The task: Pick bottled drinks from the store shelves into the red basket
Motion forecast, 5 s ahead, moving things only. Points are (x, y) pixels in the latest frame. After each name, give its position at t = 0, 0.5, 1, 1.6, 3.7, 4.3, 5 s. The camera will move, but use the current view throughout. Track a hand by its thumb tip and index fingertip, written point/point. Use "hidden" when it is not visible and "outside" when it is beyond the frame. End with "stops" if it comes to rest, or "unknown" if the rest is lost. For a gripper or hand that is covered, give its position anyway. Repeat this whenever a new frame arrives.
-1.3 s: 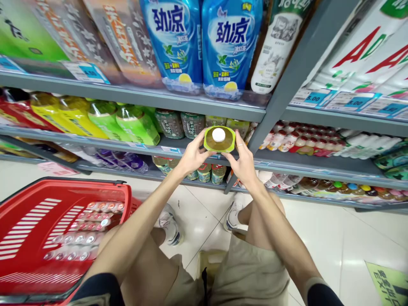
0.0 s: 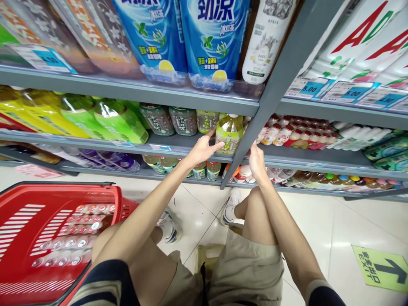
yellow-green label tea bottle: hidden hidden hidden hidden (86, 238) (128, 180) (178, 155)
left hand: (226, 144)/(224, 130) (196, 150)/(197, 151) (199, 149)/(201, 148) (225, 146)/(223, 143) (95, 238)/(71, 254) (63, 149)/(75, 153) (172, 167)/(177, 156)
right hand: (255, 140)/(241, 146) (212, 155)/(210, 150) (213, 153)/(212, 151) (252, 141)/(245, 142) (183, 191)/(181, 191) (166, 181)/(154, 169) (196, 167)/(182, 164)

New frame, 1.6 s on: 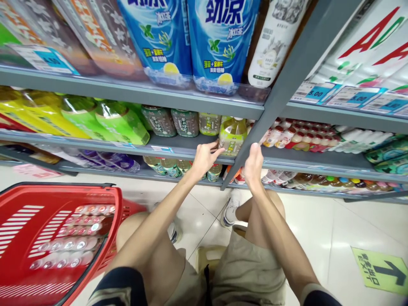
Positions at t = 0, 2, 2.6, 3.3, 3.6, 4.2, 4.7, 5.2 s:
yellow-green label tea bottle: hidden (88, 240) (132, 183) (181, 157) (180, 159) (185, 154) (200, 134) (207, 134)
left hand: (228, 148)/(225, 145) (97, 240)/(72, 256) (68, 154)/(79, 156) (176, 170)/(180, 158) (176, 172)/(177, 158) (189, 171)/(180, 151) (205, 146)/(194, 128) (205, 144)/(202, 132)
right hand: (256, 143)/(248, 144) (185, 192)/(182, 193) (169, 184)/(157, 171) (200, 169)/(184, 166) (196, 167)/(188, 159) (197, 171)/(201, 144) (212, 148)/(214, 129) (262, 143)/(248, 144)

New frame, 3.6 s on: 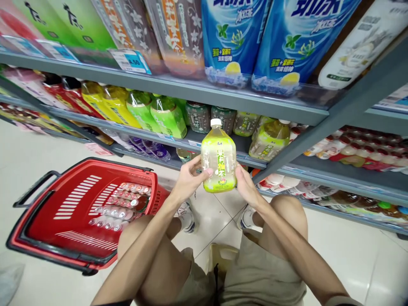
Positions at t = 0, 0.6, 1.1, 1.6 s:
yellow-green label tea bottle: (218, 158) (223, 153) (239, 135) (242, 135)
left hand: (215, 170)/(214, 156) (225, 171)/(217, 150) (242, 147)/(232, 128) (239, 145)/(237, 133)
right hand: (234, 168)/(223, 158) (234, 173)/(240, 145) (251, 151)/(255, 131) (309, 152)/(287, 151)

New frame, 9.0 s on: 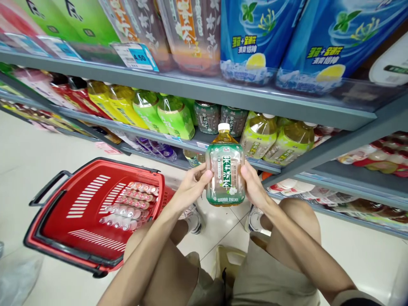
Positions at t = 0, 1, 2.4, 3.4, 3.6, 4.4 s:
dark green label tea bottle: (224, 170) (213, 129) (201, 124) (197, 123) stops
left hand: (213, 170)/(221, 167) (210, 145)/(201, 130) (206, 143)/(191, 126) (188, 144)/(190, 126) (187, 143)/(191, 131) (196, 137)/(193, 135)
right hand: (239, 164)/(227, 155) (208, 145)/(218, 110) (206, 136)/(211, 125) (196, 128)/(202, 104) (199, 131)/(207, 107) (195, 127)/(207, 104)

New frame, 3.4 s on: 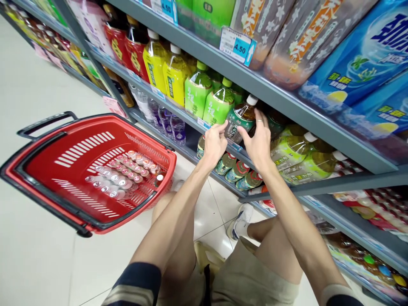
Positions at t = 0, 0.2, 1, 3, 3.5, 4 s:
dark green label tea bottle: (156, 180) (156, 180) (156, 180) (132, 169) (265, 192) (265, 184)
left hand: (222, 137)/(229, 122) (221, 135)/(228, 126) (231, 133)/(227, 131) (99, 166)/(87, 150) (250, 152)/(246, 155) (260, 188)/(252, 172)
right hand: (241, 126)/(254, 108) (244, 129)/(257, 112) (242, 124)/(259, 110) (213, 207)/(210, 192) (271, 200)/(256, 181) (276, 192)/(259, 177)

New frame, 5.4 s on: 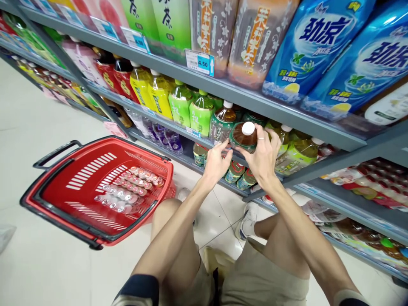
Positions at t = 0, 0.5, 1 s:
left hand: (231, 151)/(232, 138) (237, 159)/(239, 144) (237, 160)/(237, 148)
right hand: (240, 144)/(254, 124) (245, 129)/(261, 119) (251, 113)/(253, 115)

